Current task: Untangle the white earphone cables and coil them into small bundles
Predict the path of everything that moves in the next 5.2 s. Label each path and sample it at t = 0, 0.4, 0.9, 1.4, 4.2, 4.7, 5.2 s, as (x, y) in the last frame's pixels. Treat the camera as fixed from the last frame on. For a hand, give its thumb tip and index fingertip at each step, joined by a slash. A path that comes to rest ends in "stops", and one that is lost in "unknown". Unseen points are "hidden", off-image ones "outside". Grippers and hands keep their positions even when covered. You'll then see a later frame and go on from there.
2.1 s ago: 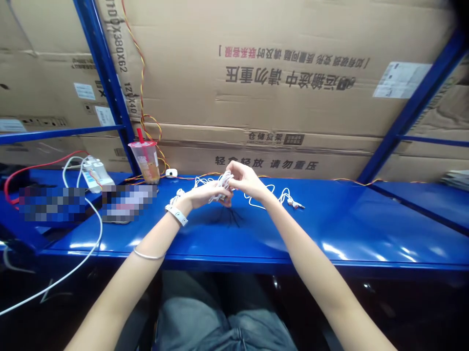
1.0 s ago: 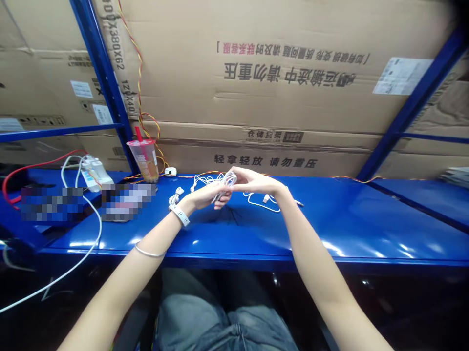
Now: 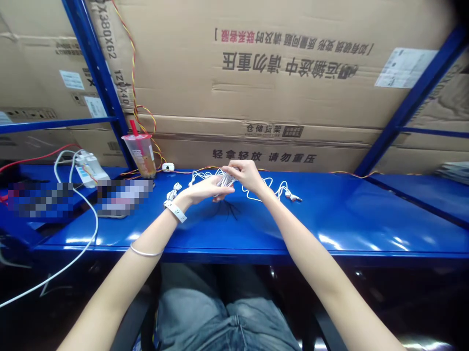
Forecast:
white cable: (226, 181) (229, 179) (233, 176) (209, 159) (217, 169) stops
left hand: (236, 188)/(229, 192) (239, 186)/(227, 194) (239, 179)/(233, 188) (212, 162)/(212, 169) (218, 169)/(217, 178) stops
right hand: (222, 168)/(231, 178) (225, 160)/(230, 175) (227, 166)/(231, 173) (223, 184)/(223, 186) unknown

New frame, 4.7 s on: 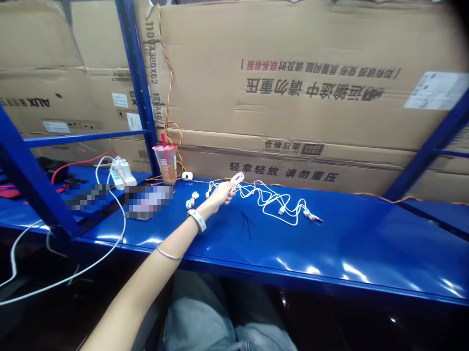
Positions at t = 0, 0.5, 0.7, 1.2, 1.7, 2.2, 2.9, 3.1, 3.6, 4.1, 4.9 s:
white cable: (236, 181) (235, 179) (236, 179) (237, 180) (238, 182) (260, 199) (261, 198) (258, 189) (254, 187) (256, 196) (253, 200)
left hand: (237, 181)/(234, 190) (237, 180)/(233, 189) (236, 179)/(233, 189) (237, 181)/(234, 190) (239, 181)/(236, 191) (257, 200)/(248, 210) (260, 201)/(249, 209) (257, 193)/(247, 202) (249, 192)/(246, 197) (253, 204)/(249, 204) (247, 200)/(246, 202)

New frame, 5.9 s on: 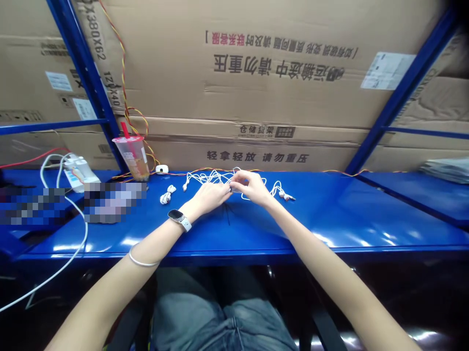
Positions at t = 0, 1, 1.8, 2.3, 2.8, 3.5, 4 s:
white cable: (229, 185) (231, 188) (152, 159) (155, 191) (154, 195) stops
white cable: (274, 190) (274, 190) (274, 190) (274, 190) (274, 190) (208, 176) (203, 170)
left hand: (230, 192)/(226, 191) (227, 189)/(232, 187) (157, 159)/(158, 171) (167, 189)/(158, 187) (189, 182)/(187, 184) (188, 169)/(190, 172) (184, 152)/(182, 152)
right hand: (230, 183)/(232, 185) (230, 186)/(229, 191) (235, 182)/(237, 182) (234, 184)/(236, 185) (233, 185)/(234, 186) (236, 186)/(235, 187) (241, 184)/(240, 181)

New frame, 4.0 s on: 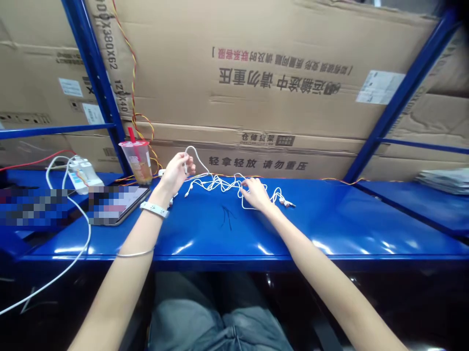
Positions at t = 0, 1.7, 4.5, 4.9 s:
white cable: (209, 175) (203, 181) (219, 180) (209, 177)
right hand: (242, 189)/(241, 187) (211, 190)/(209, 193) (221, 179)/(222, 180) (226, 176)/(225, 182)

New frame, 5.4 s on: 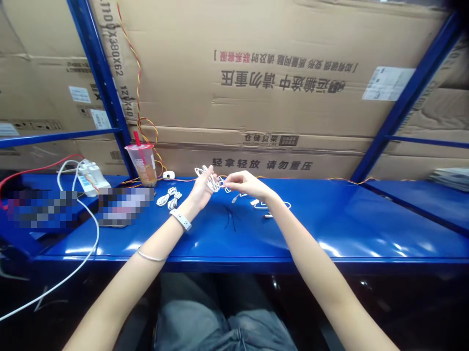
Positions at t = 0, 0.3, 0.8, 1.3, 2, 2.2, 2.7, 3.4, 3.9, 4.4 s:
white cable: (210, 180) (200, 176) (215, 184) (222, 193) (224, 186) (224, 188) (230, 190) (212, 172) (204, 173) hidden
black twist tie: (228, 217) (228, 217) (228, 217) (228, 217) (228, 217) (228, 217) (228, 217) (228, 217) (224, 217) (224, 178)
left hand: (213, 167)/(213, 173) (204, 164)/(206, 165) (225, 175)/(228, 182) (232, 195)/(232, 190) (236, 193)/(230, 197) (235, 194)/(227, 199) (235, 188)/(234, 197) (216, 177)/(215, 184) (208, 177)/(208, 182) unknown
right hand: (225, 186)/(224, 190) (225, 189)/(225, 187) (226, 181)/(227, 181) (228, 185)/(224, 179) (229, 183)/(229, 185) (222, 184)/(227, 189) (231, 176)/(230, 178) (228, 203)/(229, 198) (225, 220)/(224, 222) (227, 179)/(225, 177)

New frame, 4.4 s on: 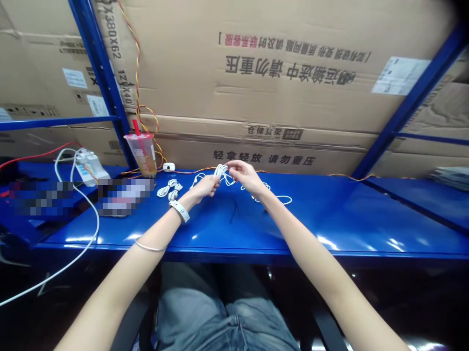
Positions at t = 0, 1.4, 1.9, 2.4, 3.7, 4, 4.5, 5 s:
white cable: hidden (242, 190) (241, 176) (234, 171) (207, 159) (221, 163) (228, 168) (214, 170)
black twist tie: (226, 170) (235, 184) (238, 177) (232, 174) (219, 168) (231, 168) (231, 169) (225, 172)
right hand: (229, 171)/(226, 169) (232, 181)/(234, 184) (238, 176)/(236, 177) (233, 171)/(232, 171) (230, 169)/(234, 176) (238, 163)/(239, 168) (236, 164)/(236, 169) (238, 169)/(238, 175)

